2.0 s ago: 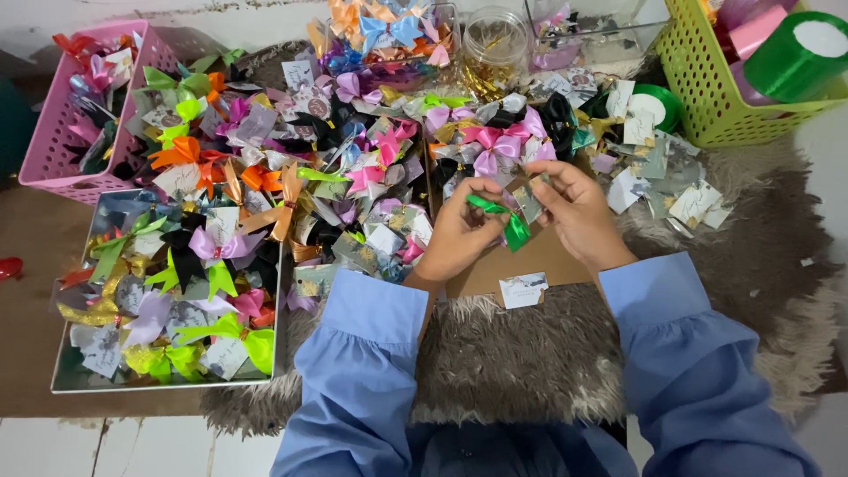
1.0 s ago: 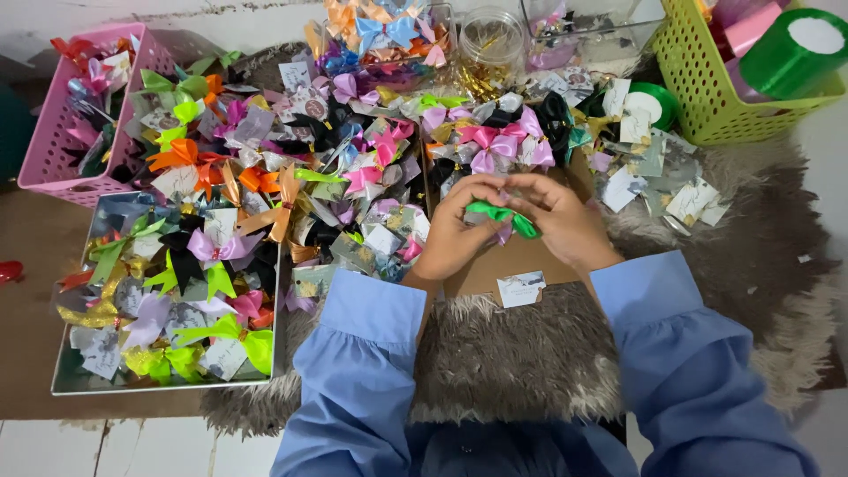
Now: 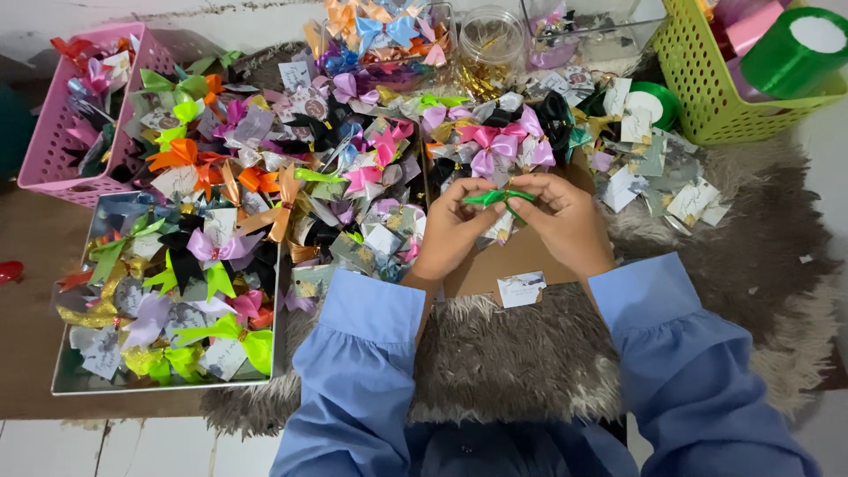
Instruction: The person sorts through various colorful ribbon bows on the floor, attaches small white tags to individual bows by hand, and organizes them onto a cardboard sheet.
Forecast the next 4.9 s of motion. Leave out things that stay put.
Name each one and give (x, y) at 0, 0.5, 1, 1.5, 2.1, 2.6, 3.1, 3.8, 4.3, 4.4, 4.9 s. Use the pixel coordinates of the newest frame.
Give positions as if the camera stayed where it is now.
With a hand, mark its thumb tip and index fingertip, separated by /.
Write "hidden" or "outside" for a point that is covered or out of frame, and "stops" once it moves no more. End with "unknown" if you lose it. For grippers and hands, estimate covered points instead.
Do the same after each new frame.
green ribbon bow: (500, 196) (496, 200) (497, 203) (502, 195) (514, 189) (550, 163) (527, 139) (530, 150) stops
small printed paper tag: (500, 227) (496, 230) (494, 236) (500, 223) (504, 208) (530, 164) (522, 161) (521, 164) (524, 163) (524, 163) hidden
lilac ribbon bow: (501, 237) (501, 237) (501, 237) (501, 237) (501, 237) (507, 204) (509, 208) (506, 210) (503, 210) (499, 208) (522, 210)
left hand: (504, 208)/(494, 187) (501, 207)/(494, 190) (507, 211)/(497, 192) (499, 203)/(490, 187) (517, 214)/(501, 181) (520, 244)/(522, 219) (513, 241)/(514, 214) (506, 242)/(498, 208) (504, 222)/(500, 201) (498, 211)/(496, 195) (498, 201)/(485, 178)
right hand: (513, 201)/(515, 178) (513, 204)/(510, 192) (520, 206)/(505, 199) (518, 204)/(521, 181) (529, 193)/(533, 177) (550, 171)/(555, 154) (530, 173)/(531, 160) (539, 176)/(535, 156) (521, 219)/(508, 192) (520, 212)/(510, 197) (526, 197)/(529, 177)

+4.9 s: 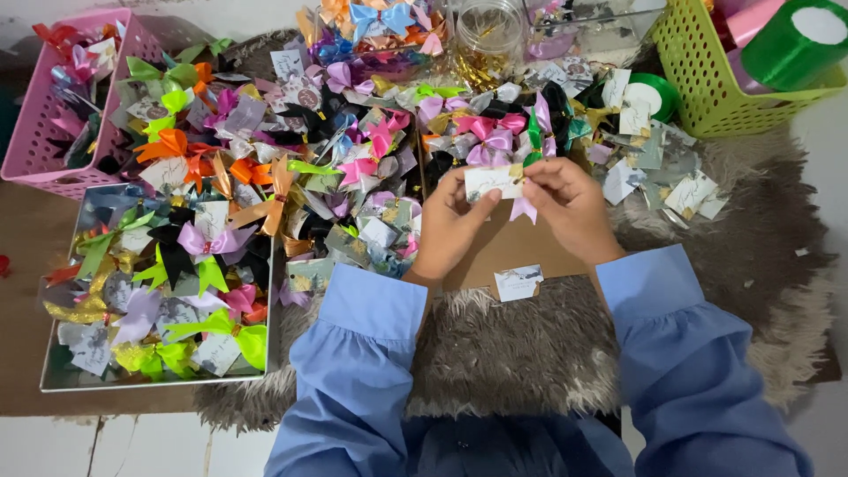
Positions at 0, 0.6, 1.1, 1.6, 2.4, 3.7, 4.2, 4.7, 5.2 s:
lilac ribbon bow: (522, 203) (517, 201) (521, 190) (521, 195) (510, 208) (537, 172) (538, 176) (532, 189) (531, 189)
left hand: (497, 193)/(484, 169) (502, 191)/(497, 197) (492, 186)/(491, 185) (500, 192)/(495, 186) (492, 187)/(489, 203) (494, 186)/(493, 191) (504, 192)/(501, 193) stops
right hand: (525, 189)/(529, 169) (524, 190)/(532, 171) (530, 182)/(540, 164) (528, 182)/(532, 163) (514, 196)/(515, 182) (546, 173)/(559, 162) (546, 175)/(558, 165) (536, 177)/(547, 168) (535, 178)/(542, 169)

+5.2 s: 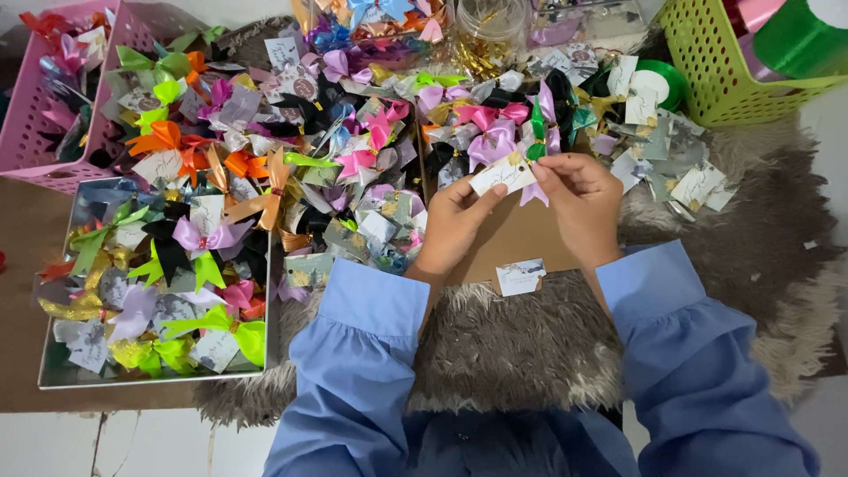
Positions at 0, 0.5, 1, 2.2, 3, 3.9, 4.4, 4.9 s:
lilac ribbon bow: (533, 182) (516, 176) (511, 175) (494, 182) (500, 188) (499, 187) (504, 182) (519, 157)
small printed paper tag: (502, 176) (495, 189) (497, 199) (482, 193) (483, 193) (482, 198) (496, 191) (510, 184)
left hand: (504, 183)/(500, 188) (514, 196)/(495, 167) (502, 183)/(486, 154) (499, 187)/(485, 166) (501, 191)/(489, 174) (503, 194)/(491, 172) (507, 200)/(497, 161) (503, 199)/(478, 143)
right hand: (537, 170)/(544, 161) (523, 180)/(537, 164) (518, 185)/(530, 170) (508, 197)/(517, 180) (515, 186)/(518, 178) (514, 188)/(515, 187) (509, 202)/(521, 165) (530, 172)/(542, 147)

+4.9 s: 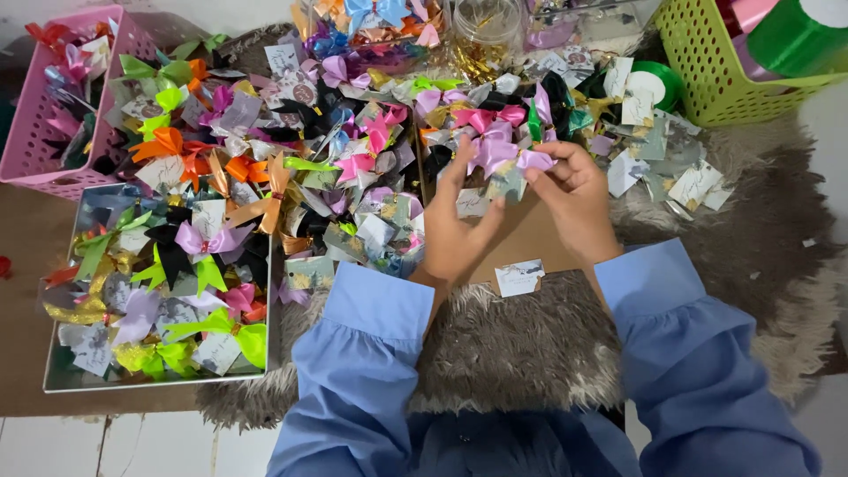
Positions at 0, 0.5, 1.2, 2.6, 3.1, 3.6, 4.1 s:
lilac ribbon bow: (515, 158) (517, 172) (517, 150) (520, 139) stops
left hand: (499, 200)/(473, 145) (505, 197)/(486, 152) (443, 173)/(434, 154) (458, 176)/(457, 160) (481, 207)/(479, 181) (487, 214)/(484, 188) (412, 152)/(412, 137)
right hand: (526, 172)/(537, 148) (525, 179)/(533, 158) (521, 170)/(521, 159) (527, 172)/(526, 163) (681, 112)/(684, 103) (646, 142)/(645, 132) (619, 140)/(617, 126)

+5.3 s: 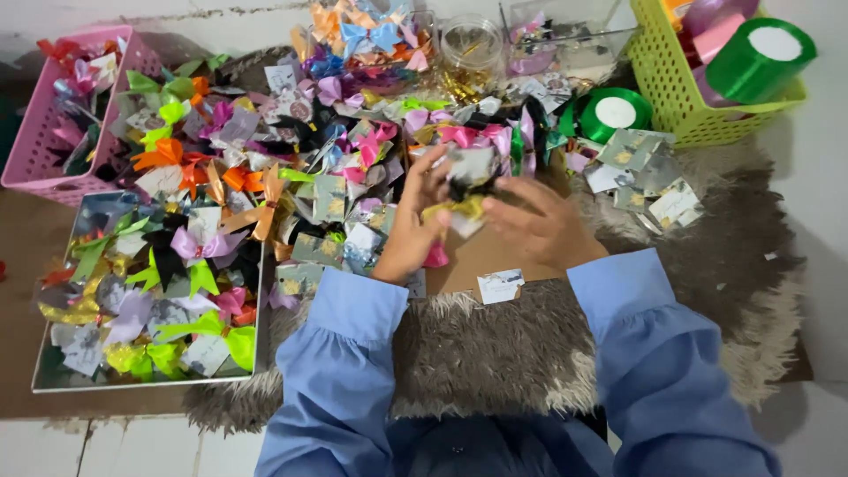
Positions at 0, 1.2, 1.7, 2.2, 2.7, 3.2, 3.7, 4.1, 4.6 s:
gold ribbon bow: (458, 208) (477, 192) (488, 187) (488, 190) (488, 189) (502, 185) (480, 198) (477, 201) (483, 198)
left hand: (459, 215)/(443, 147) (482, 211)/(475, 185) (470, 211)/(468, 189) (467, 209)/(469, 190) (467, 210)/(468, 193) (462, 208)/(469, 181) (486, 209)/(482, 198) (487, 209)/(489, 203) (495, 212)/(495, 207)
right hand: (498, 219)/(489, 211) (485, 209)/(497, 191) (499, 197)/(498, 187) (497, 202)/(501, 190) (497, 201)/(498, 194) (503, 191)/(505, 186) (491, 207)/(499, 200) (497, 207)/(498, 205) (504, 203)/(505, 192)

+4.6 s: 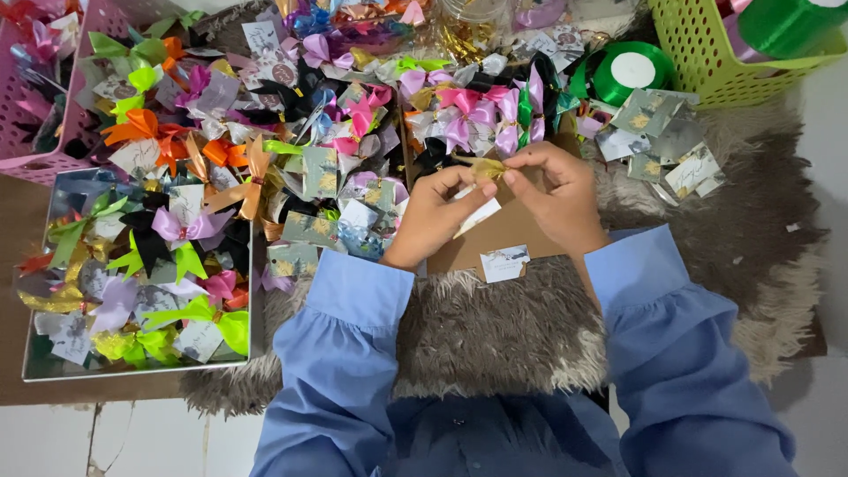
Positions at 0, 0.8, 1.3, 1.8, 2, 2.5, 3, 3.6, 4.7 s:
gold ribbon bow: (485, 170) (502, 152) (501, 153) (480, 158) (480, 157) (487, 161) (487, 157) (479, 161) (478, 163)
small printed paper tag: (476, 209) (496, 200) (495, 200) (476, 192) (475, 192) (478, 190) (478, 191) (470, 184) (470, 185)
left hand: (498, 186)/(498, 180) (503, 197)/(487, 153) (502, 193)/(486, 159) (489, 178)/(478, 161) (486, 178)/(476, 163) (488, 179)/(481, 166) (490, 181)/(484, 164) (492, 180)/(484, 170) (491, 181)/(477, 172)
right hand: (507, 174)/(508, 162) (524, 155)/(520, 158) (520, 155)/(522, 169) (505, 174)/(502, 174) (503, 175)/(494, 166) stops

